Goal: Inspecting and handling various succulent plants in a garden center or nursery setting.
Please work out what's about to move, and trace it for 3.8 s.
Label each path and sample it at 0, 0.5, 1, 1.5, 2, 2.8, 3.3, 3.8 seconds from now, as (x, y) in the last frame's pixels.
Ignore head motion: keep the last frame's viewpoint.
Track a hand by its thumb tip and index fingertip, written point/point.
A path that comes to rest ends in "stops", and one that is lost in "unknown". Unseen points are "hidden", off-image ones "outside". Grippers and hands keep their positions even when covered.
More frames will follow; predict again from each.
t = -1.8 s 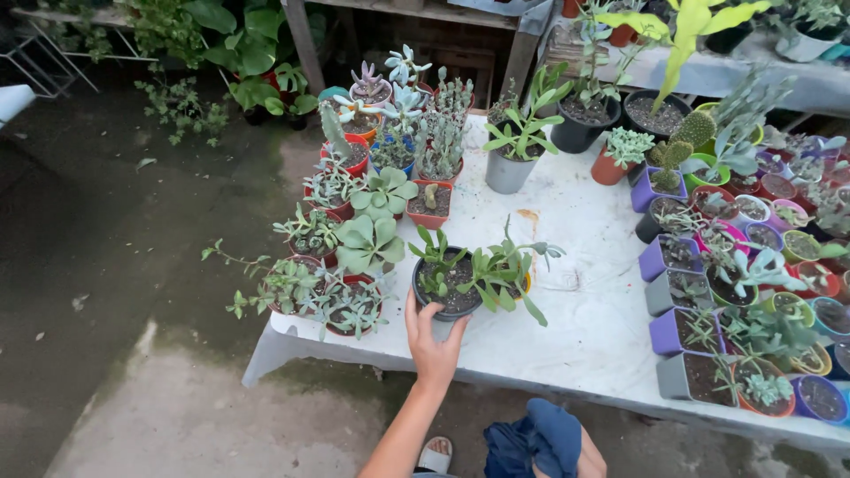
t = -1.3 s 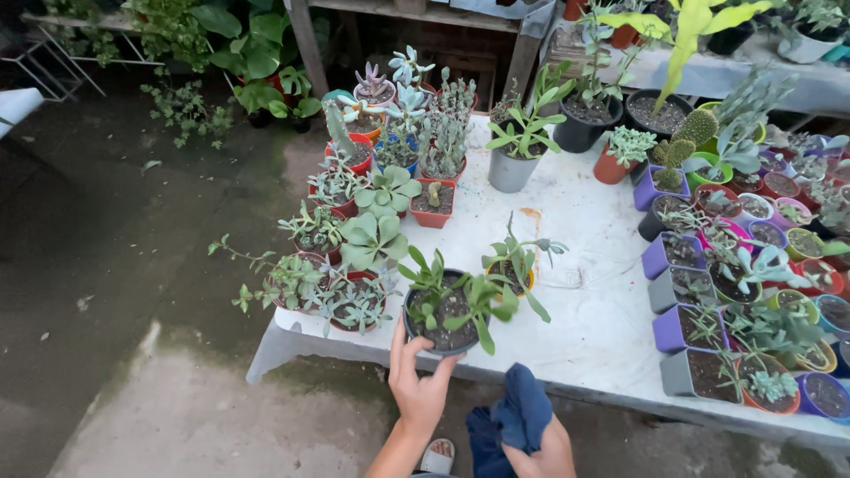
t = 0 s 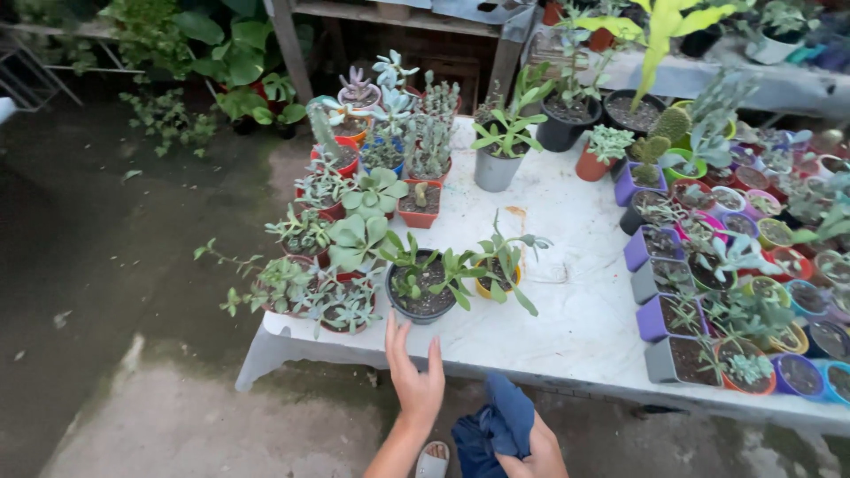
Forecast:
yellow pot with long-leaved succulent: (498, 274) (498, 274) (468, 248) (594, 299) (642, 328) (637, 330) (688, 343) (712, 337)
blue cloth: (494, 425) (488, 407) (522, 406) (555, 406) (571, 423) (546, 412) (589, 414) (579, 420)
left hand: (436, 341)/(413, 325) (452, 338)/(453, 322) (490, 284)/(453, 258) (566, 367)/(541, 306) (605, 377)/(588, 307) (591, 384)/(590, 324) (601, 383)/(607, 340) (625, 397)/(635, 325)
right hand: (498, 438)/(501, 386) (489, 413)/(502, 375) unknown

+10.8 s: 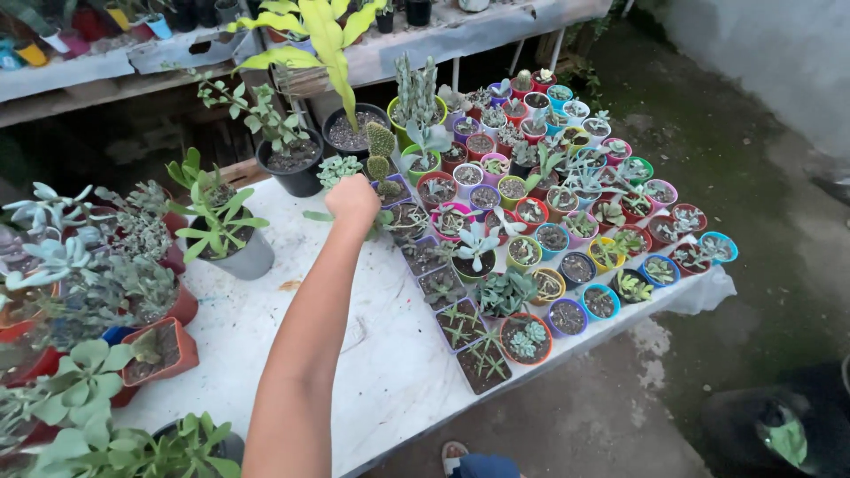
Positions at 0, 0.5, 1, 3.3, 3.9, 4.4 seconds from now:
left hand: (366, 196)/(361, 192) (371, 201)/(367, 196) (385, 254)/(381, 263) outside outside outside

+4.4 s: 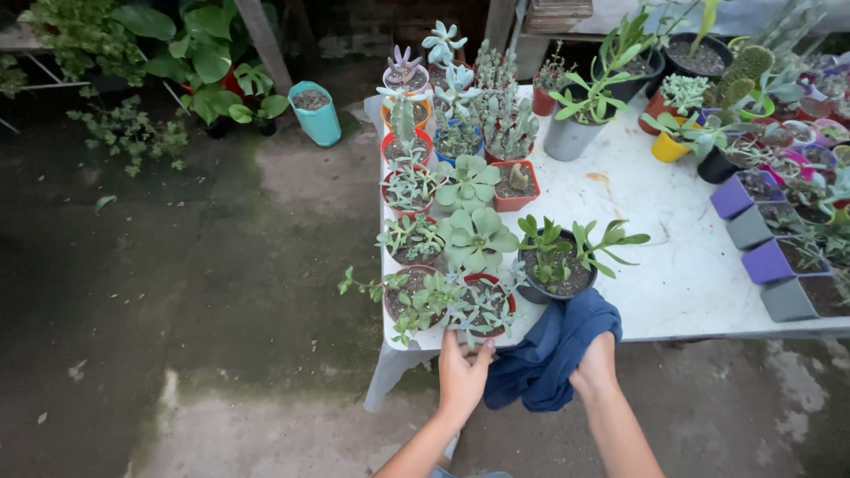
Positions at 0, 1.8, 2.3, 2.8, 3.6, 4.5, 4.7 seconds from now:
blue cloth: (551, 351) hidden (785, 404) (744, 440) outside outside outside
left hand: (490, 344)/(461, 315) (647, 448)/(649, 440) (786, 436)/(773, 417) (801, 423)/(787, 407) (699, 477)/outside outside outside

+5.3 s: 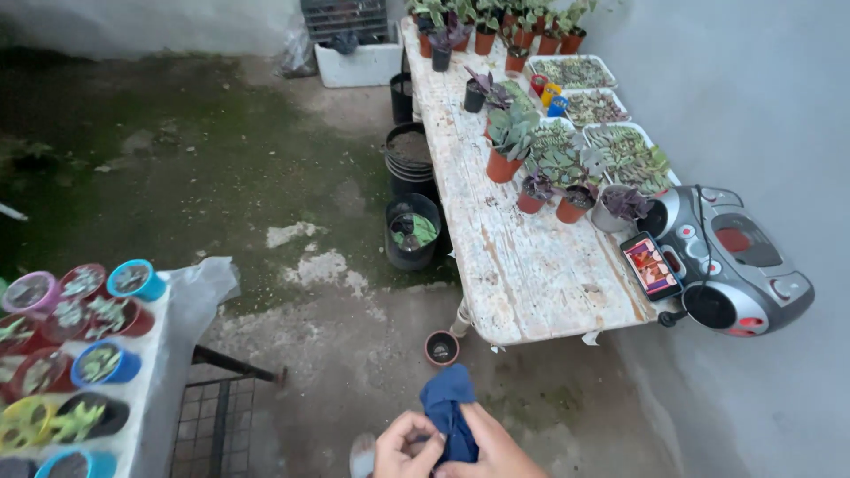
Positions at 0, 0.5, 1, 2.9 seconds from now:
blue cloth: (450, 412) (463, 344) (493, 293) (462, 247)
terracotta pot with broad gray-green succulent: (507, 153) (507, 153) (507, 153) (411, 211)
left hand: (439, 436)/(432, 435) (394, 349)/(392, 349) (382, 278)/(382, 281) unknown
right hand: (441, 468)/(446, 393) (456, 335)/(479, 311) (497, 252)/(523, 251) (457, 255)/(469, 240)

